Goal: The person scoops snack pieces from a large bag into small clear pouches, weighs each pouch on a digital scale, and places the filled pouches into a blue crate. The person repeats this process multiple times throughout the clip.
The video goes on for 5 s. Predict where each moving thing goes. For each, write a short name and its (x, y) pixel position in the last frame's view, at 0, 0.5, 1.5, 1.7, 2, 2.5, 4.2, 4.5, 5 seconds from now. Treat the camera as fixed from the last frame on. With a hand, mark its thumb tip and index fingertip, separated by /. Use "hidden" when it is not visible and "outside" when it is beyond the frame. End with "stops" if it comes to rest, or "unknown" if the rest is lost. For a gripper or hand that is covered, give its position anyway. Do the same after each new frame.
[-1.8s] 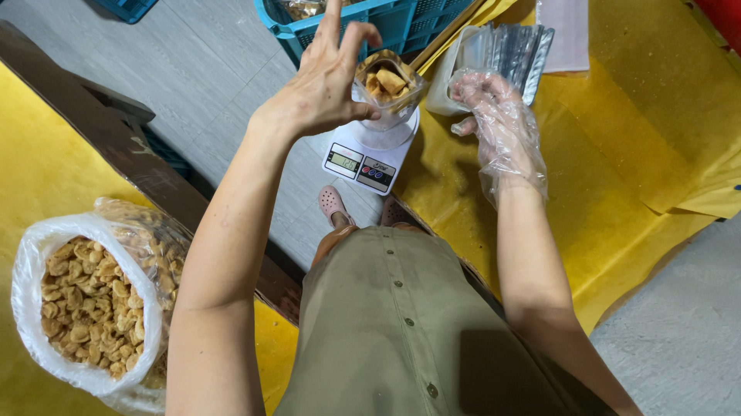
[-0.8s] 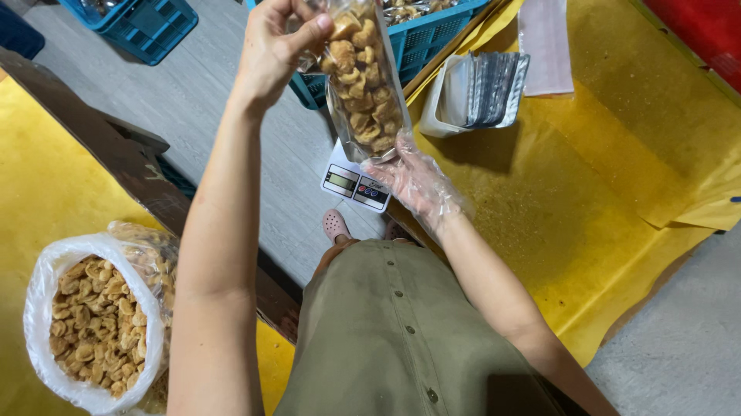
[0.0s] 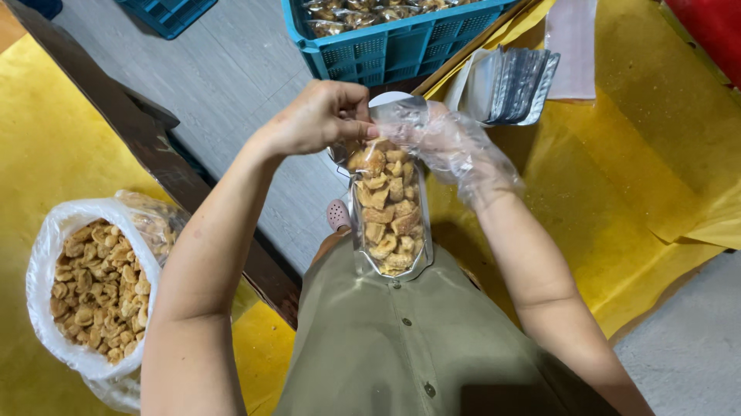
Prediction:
clear pouch filled with snack pieces: (388, 191) (386, 189) (374, 203) (373, 207) (378, 208) (381, 209) outside outside outside
left hand: (377, 132)/(360, 129) (368, 124)/(368, 111) (334, 141)/(330, 144) (340, 155)/(334, 150) (315, 149)/(310, 158) (323, 161)/(316, 159) outside outside outside
right hand: (385, 121)/(400, 110) (403, 123)/(408, 123) (391, 141)/(385, 142) (400, 152)/(388, 149) (403, 145)/(396, 139) (423, 151)/(416, 136) (444, 38)/(437, 29) (446, 65)/(441, 73) (489, 61)/(480, 66)

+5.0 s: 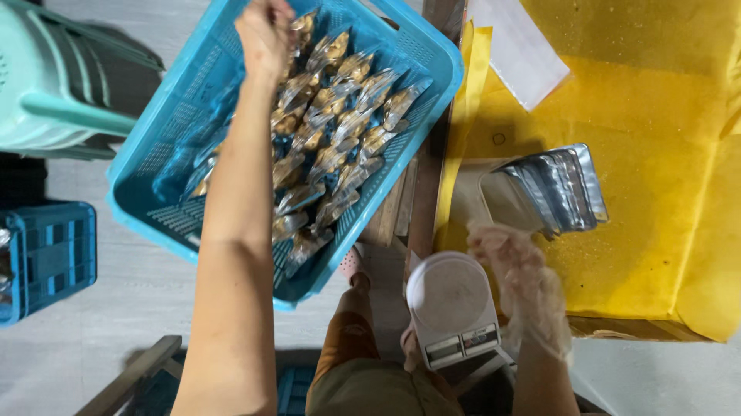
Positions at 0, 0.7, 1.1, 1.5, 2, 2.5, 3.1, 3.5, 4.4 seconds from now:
empty silver-backed pouch: hidden (501, 166) (514, 183) (424, 255) outside outside outside outside outside
left hand: (283, 5)/(288, 12) (527, 176)/(492, 157) (519, 192)/(505, 195) (416, 276)/(413, 261) outside outside outside outside outside
right hand: (489, 244)/(477, 237) (587, 182)/(574, 167) (597, 202)/(580, 183) (483, 302)/(464, 284) outside outside outside outside outside

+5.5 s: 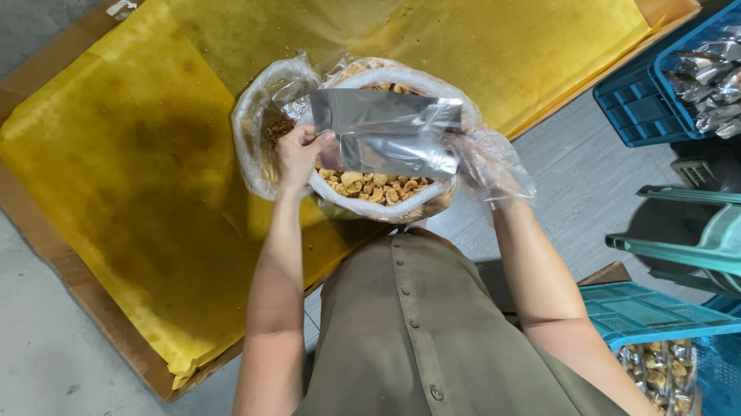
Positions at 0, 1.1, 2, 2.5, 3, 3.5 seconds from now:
empty silver-backed pouch: (386, 132) (374, 126) (377, 132) (381, 131) (362, 134) (259, 113)
left hand: (330, 132)/(326, 131) (307, 143)/(312, 134) (308, 154)/(315, 146) (307, 139)/(320, 148) (357, 150)/(359, 145) (231, 132)/(233, 92)
right hand: (436, 151)/(432, 140) (419, 124)/(405, 114) (431, 127)/(424, 111) (433, 122)/(424, 113) (381, 140)/(385, 132) (341, 181)/(322, 142)

